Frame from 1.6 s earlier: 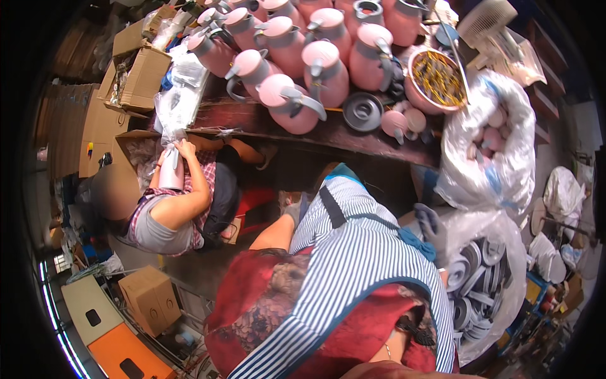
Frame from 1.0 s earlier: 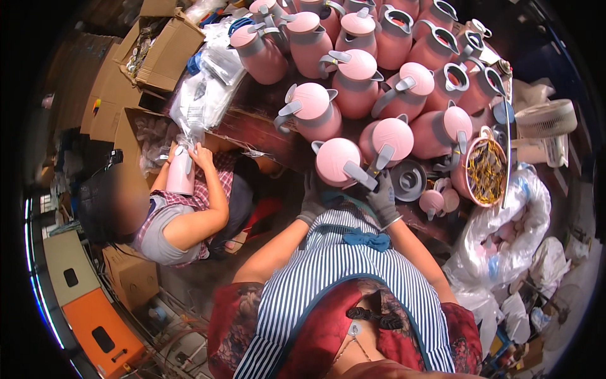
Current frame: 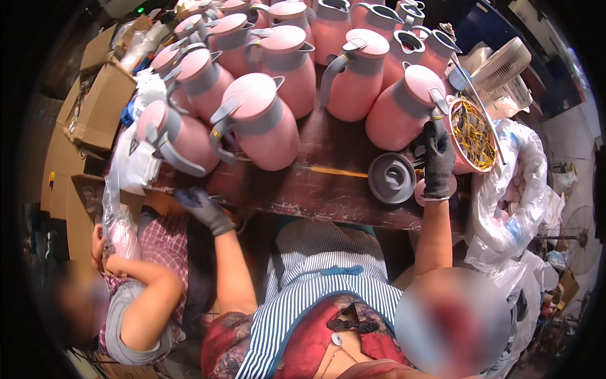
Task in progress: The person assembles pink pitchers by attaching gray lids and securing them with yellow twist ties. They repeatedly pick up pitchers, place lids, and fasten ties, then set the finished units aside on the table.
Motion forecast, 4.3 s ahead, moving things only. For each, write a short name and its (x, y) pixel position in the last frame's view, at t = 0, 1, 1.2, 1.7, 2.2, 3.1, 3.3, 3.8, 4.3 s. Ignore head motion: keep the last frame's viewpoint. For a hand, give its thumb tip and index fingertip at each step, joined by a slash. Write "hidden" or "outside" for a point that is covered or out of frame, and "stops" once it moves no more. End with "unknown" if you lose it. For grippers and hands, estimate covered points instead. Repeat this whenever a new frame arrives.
pink pitcher with gray handle: (260, 123) (199, 131) (186, 154) stops
pink pitcher with gray handle: (405, 109) (271, 112) (271, 112) (251, 114) (242, 145) stops
pink pitcher with gray handle: (355, 76) (349, 53) (345, 57) (327, 81) (300, 93) stops
pink pitcher with gray handle: (402, 57) (402, 57) (402, 57) (402, 57) (399, 62) (270, 208) (276, 204) (323, 246) (336, 242)
round gray pitcher base: (392, 178) (392, 178) (392, 178) (392, 178) (392, 178) (369, 174) (363, 172) (391, 278) (401, 261)
left hand: (195, 186)/(176, 186) (243, 171)/(235, 157) (274, 189)/(270, 171) (290, 182)/(281, 159) (436, 59)/(418, 14) (202, 245)/(215, 221) (220, 248)/(231, 226) (253, 257)/(267, 216) (280, 286)/(262, 235)
right hand: (423, 131)/(423, 127) (320, 79)/(329, 74) (320, 88)/(332, 76) (308, 121)/(315, 111) (356, 193)/(369, 171) (353, 191)/(368, 162) (345, 193)/(357, 162) (375, 312)/(392, 259) (420, 298)/(417, 248)

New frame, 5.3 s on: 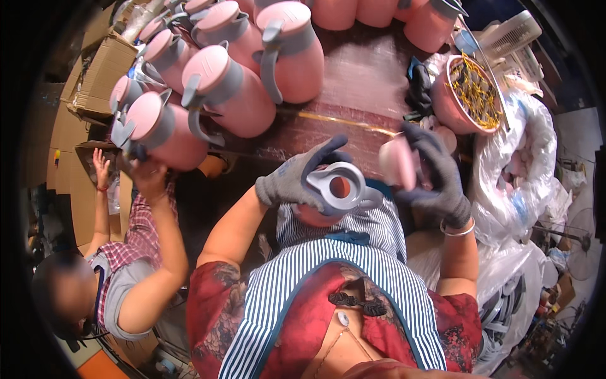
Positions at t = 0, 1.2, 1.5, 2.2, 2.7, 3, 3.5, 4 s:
pink pitcher with gray handle: (327, 196) (321, 245) (343, 225) (349, 217) (346, 192) (351, 189) (334, 197) (334, 199)
pink lid with gray lever: (399, 163) (395, 222) (394, 233) (391, 212) (343, 154) (351, 155) (305, 165) (320, 186)
round tag with yellow string: hidden hidden hidden hidden hidden (436, 130) (384, 184) (372, 178)
left hand: (327, 216)/(343, 138) (347, 266)/(388, 210) (393, 254)/(394, 205) (388, 244)/(383, 183) (335, 176)/(326, 141) (349, 126)/(365, 132) (360, 161)/(373, 168) (355, 160)/(364, 159)
right hand: (397, 194)/(407, 133) (367, 279)/(344, 272) (395, 231)/(414, 201) (394, 206)/(412, 184) (418, 128)/(421, 121) (460, 125)/(457, 118) (401, 186)/(400, 180) (383, 179)/(389, 168)

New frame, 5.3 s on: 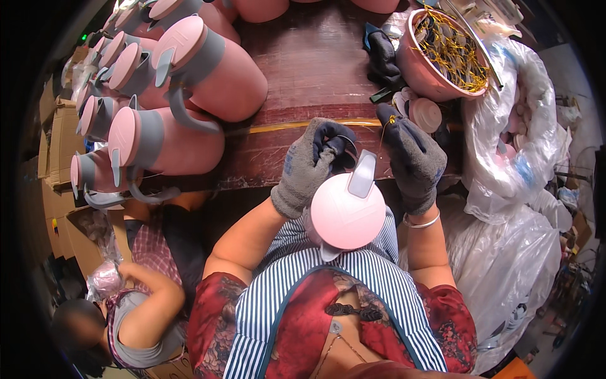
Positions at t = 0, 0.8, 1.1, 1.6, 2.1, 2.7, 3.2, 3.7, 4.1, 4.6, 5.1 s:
pink pitcher with gray handle: (346, 213) (335, 234) (322, 247) (329, 242) (286, 247) (185, 150) (180, 144) stops
pink pitcher with gray handle: (260, 9) (260, 9) (260, 9) (260, 9) (260, 9) outside (359, 79) (291, 182) (330, 191) (379, 232) (323, 296)
pink lid with gray lever: (347, 210) (333, 238) (318, 254) (323, 252) (286, 269) (152, 149) (135, 129) stops
pink lid with gray lever: (425, 115) (425, 115) (425, 115) (425, 115) (425, 115) (425, 115) (425, 115) (425, 115) (421, 113) (453, 236) (394, 276)
round tag with yellow string: (348, 147) (353, 163) (350, 166) (344, 173) (303, 128) hidden hidden hidden hidden hidden hidden
left hand: (340, 144)/(344, 132) (308, 235)/(324, 157) (297, 249)/(304, 167) (297, 249)/(299, 199) (303, 288)/(210, 233) (200, 160)/(128, 170) (199, 197)/(145, 167) (219, 187)/(207, 161) (226, 178)/(237, 144) (344, 171)/(327, 165) (330, 242)/(328, 210)
right hand: (386, 138)/(383, 113) (357, 174)/(353, 150) (343, 204)/(324, 191) (363, 172)/(336, 146) (325, 129)/(311, 105) outside (337, 127)/(343, 111) (462, 121)/(466, 113) (416, 121)/(439, 98) (483, 240)/(477, 163) (396, 293)/(386, 231)

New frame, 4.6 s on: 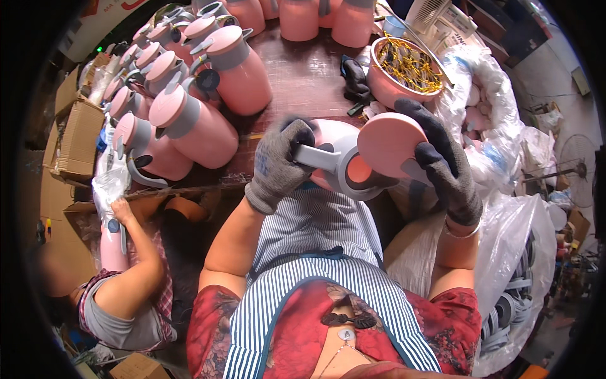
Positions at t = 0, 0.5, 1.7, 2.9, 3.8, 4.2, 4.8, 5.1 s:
pink pitcher with gray handle: (341, 159) (293, 228) (262, 239) (274, 225) (285, 240) (322, 251) (319, 239) (307, 229)
pink lid with gray lever: (393, 145) (365, 205) (331, 232) (348, 210) (351, 222) (332, 200) (307, 172) (264, 175)
left hand: (319, 146)/(306, 140) (311, 209)/(309, 182) (307, 230)/(299, 205) (334, 244)/(321, 219) (328, 246)/(321, 217) (322, 237)/(313, 218) (276, 206)/(270, 168) (269, 199)/(280, 173)
right hand: (425, 153)/(408, 110) (373, 241)/(351, 173) (336, 244)/(314, 202) (344, 223)/(338, 181) (349, 229)/(345, 179) (329, 210)/(331, 187) (466, 222)/(493, 199) (497, 255)/(507, 255)

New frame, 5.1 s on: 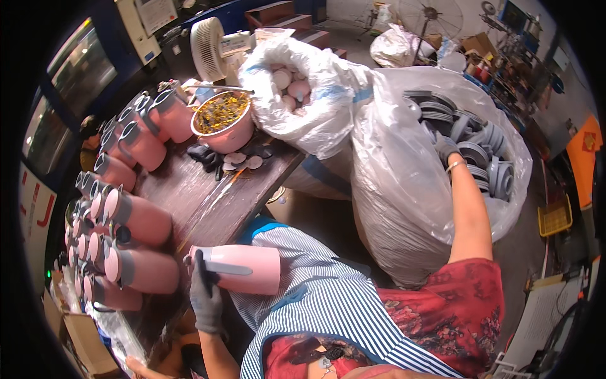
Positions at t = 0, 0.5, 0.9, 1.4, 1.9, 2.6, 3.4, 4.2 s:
pink pitcher with gray handle: (239, 269) (236, 278) (238, 276) (218, 256) (228, 261) (209, 241) (231, 256) (231, 260)
pink lid with gray lever: (193, 261) hidden hidden hidden (188, 286) (180, 222) (198, 232) (201, 233)
round gray pitcher base: hidden (289, 226) (274, 224) (257, 213) (277, 224) hidden hidden hidden
left hand: (213, 275)/(202, 251) (203, 288)/(193, 279) (198, 300)/(192, 293) (198, 289)/(182, 277) (219, 289)/(223, 271) (202, 243)/(200, 232) (223, 252)/(212, 247) (224, 256)/(215, 248)
right hand: (431, 139)/(440, 129) (299, 237)/(290, 219) (280, 239)/(270, 216) (266, 251)/(248, 220) (264, 233)/(252, 217) (243, 166)/(243, 161) (244, 166)/(232, 163) (227, 181)/(225, 181)

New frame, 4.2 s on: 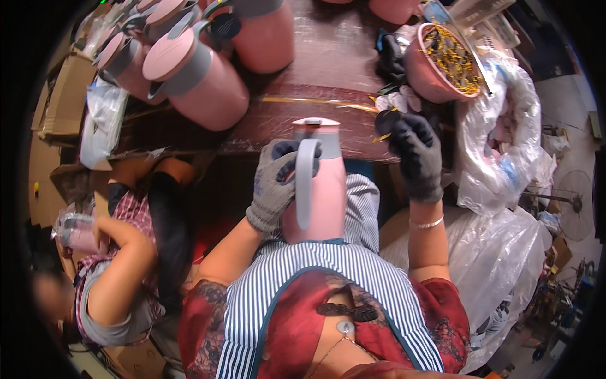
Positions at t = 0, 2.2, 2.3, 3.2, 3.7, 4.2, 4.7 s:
pink pitcher with gray handle: (199, 81) (199, 81) (199, 81) (199, 81) (196, 81) (153, 98) (123, 96)
pink pitcher with gray handle: (315, 185) (309, 189) (309, 190) (313, 191) (297, 159) (225, 77) (198, 80)
pink pitcher with gray handle: (393, 9) (393, 9) (393, 9) (393, 9) (393, 9) (393, 9) outside
pink lid with gray lever: (169, 54) (169, 54) (169, 54) (169, 54) (175, 51) (124, 83) (94, 81)
pink lid with gray lever: (315, 123) (310, 120) (309, 120) (331, 133) (279, 89) (199, 55) (167, 53)
round tag with yellow string: (387, 123) (328, 154) (328, 155) (333, 116) (300, 102) (209, 129) (155, 140)
left hand: (311, 172)/(312, 154) (306, 161)/(330, 137) (308, 161)/(332, 139) (314, 110)/(307, 85) (242, 126)/(234, 110) (187, 144)/(171, 135) (192, 142)/(166, 133)
right hand: (402, 123)/(396, 116) (344, 141)/(338, 115) (343, 146)/(333, 120) (296, 197)/(331, 142) (326, 166)/(353, 110) (236, 146)/(230, 97) outside

